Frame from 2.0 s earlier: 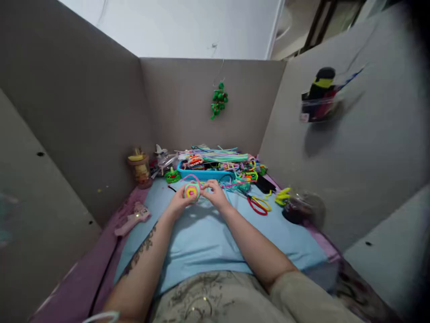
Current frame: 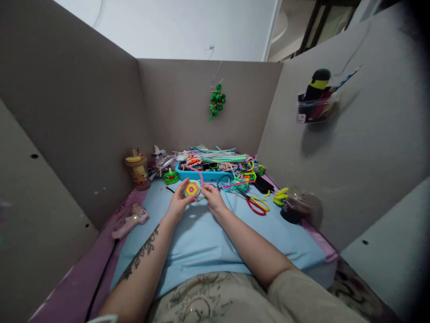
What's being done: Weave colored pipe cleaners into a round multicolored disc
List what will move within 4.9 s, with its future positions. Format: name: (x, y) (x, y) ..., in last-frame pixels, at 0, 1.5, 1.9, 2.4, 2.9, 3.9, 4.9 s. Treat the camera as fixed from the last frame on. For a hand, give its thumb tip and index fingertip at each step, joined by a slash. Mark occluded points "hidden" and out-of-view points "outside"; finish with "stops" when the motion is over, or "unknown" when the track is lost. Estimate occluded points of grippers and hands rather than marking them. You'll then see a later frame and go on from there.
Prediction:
left hand: (196, 194)/(189, 179) (197, 199)/(194, 187) (197, 199)/(194, 187) (198, 202)/(197, 189) (194, 196)/(190, 184) (196, 202)/(197, 190) (190, 193)/(190, 186)
right hand: (201, 188)/(203, 191) (211, 183)/(209, 182) (211, 184)/(208, 182) (204, 193)/(207, 193) (203, 191)/(203, 189) (209, 186)/(209, 186) (204, 189)/(205, 190)

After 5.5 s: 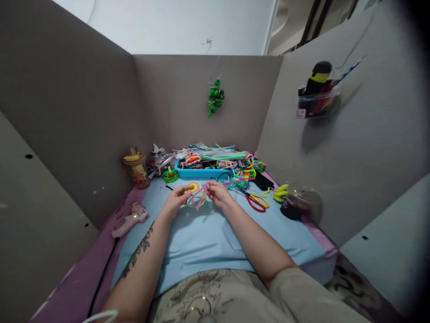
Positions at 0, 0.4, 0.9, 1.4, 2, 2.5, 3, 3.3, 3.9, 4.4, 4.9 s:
multicolored woven pipe cleaner disc: (194, 189) (193, 184) (197, 183) (203, 183) (196, 186) (190, 188) stops
left hand: (192, 193)/(194, 188) (187, 187)/(182, 179) (193, 193)/(193, 198) (190, 196)/(190, 202) (193, 191)/(184, 180) (198, 196)/(185, 178) (195, 193)/(186, 179) (196, 194)/(187, 179) (197, 197)/(190, 181) stops
right hand: (206, 186)/(208, 186) (200, 190)/(202, 191) (203, 188)/(205, 188) (213, 183)/(214, 183) (205, 184)/(207, 185) (200, 187)/(201, 188) (198, 187)/(199, 183) (199, 188)/(197, 185) (198, 189)/(198, 188) (199, 191)/(200, 190) (201, 186)/(202, 186)

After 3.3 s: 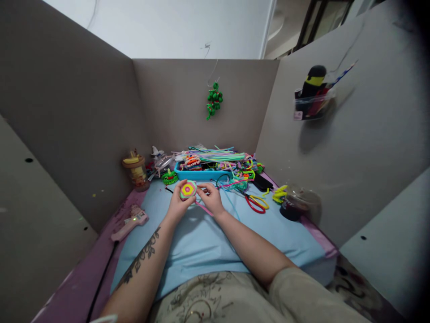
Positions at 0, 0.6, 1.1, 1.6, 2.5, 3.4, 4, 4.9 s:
multicolored woven pipe cleaner disc: (188, 190) (189, 191) (191, 191) (189, 192) (191, 194) (192, 197) (200, 187) (191, 189)
left hand: (195, 197)/(187, 181) (197, 199)/(189, 183) (196, 198)/(190, 183) (196, 197)/(190, 185) (197, 203)/(193, 184) (195, 198)/(191, 183) (187, 190)/(183, 184) (197, 197)/(192, 185)
right hand: (198, 190)/(197, 187) (198, 191)/(198, 190) (199, 193)/(199, 192) (201, 188)/(201, 188) (199, 192)/(199, 195) (201, 190)/(200, 189) (209, 181)/(207, 186) (200, 187)/(199, 190)

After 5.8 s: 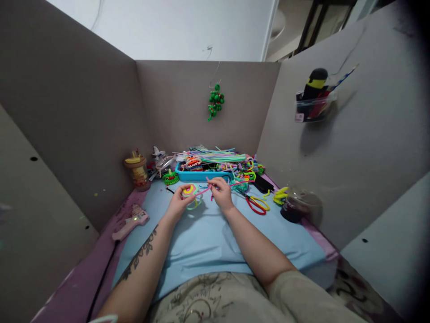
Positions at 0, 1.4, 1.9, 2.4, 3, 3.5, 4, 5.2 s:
multicolored woven pipe cleaner disc: (190, 191) (193, 194) (191, 190) (188, 189) (181, 187) (178, 186) (189, 189) (188, 189)
left hand: (196, 196)/(191, 187) (198, 199)/(195, 190) (196, 197)/(191, 189) (195, 196)/(190, 188) (188, 190)/(182, 184) (182, 187)/(177, 182) (192, 193)/(188, 186) (196, 196)/(192, 190)
right hand: (212, 184)/(207, 183) (209, 185)/(210, 184) (202, 196)/(203, 195) (198, 204)/(197, 193) (195, 203)/(196, 189) (198, 196)/(196, 191) (200, 192)/(198, 192) (196, 191)/(198, 189)

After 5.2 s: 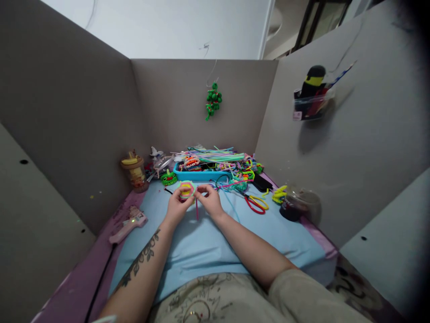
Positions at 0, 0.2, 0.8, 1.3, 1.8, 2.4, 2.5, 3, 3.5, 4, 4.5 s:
left hand: (195, 197)/(190, 191) (195, 197)/(191, 191) (197, 200)/(193, 192) (189, 193)/(186, 186) (189, 193)/(185, 188) (190, 193)/(188, 186) (191, 194)/(189, 187) (192, 198)/(191, 190) (193, 201)/(193, 190) (193, 195)/(188, 184) (188, 193)/(183, 184)
right hand: (195, 192)/(197, 189) (195, 193)/(195, 191) (199, 191)/(199, 194) (200, 189)/(200, 191) (208, 183)/(210, 181) (196, 191)/(196, 189) (196, 191)/(196, 189) (198, 191)/(199, 193) (197, 194)/(197, 194) (197, 190)/(200, 195) (200, 190)/(202, 187)

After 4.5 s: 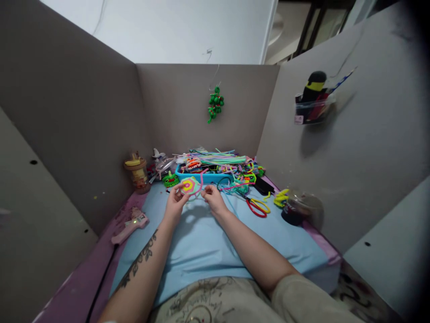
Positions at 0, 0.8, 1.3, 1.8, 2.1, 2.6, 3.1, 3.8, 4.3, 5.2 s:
multicolored woven pipe cleaner disc: (189, 187) (184, 185) (187, 186) (193, 190) (194, 190) (191, 192) (192, 191) (198, 187) (192, 189) (190, 188)
left hand: (190, 194)/(185, 186) (182, 191)/(173, 182) (188, 193)/(185, 187) (193, 198)/(192, 191) (193, 198)/(192, 191) (195, 199)/(192, 191) (196, 200)/(193, 192) (193, 198)/(190, 189) (194, 198)/(194, 192) (193, 197)/(192, 192)

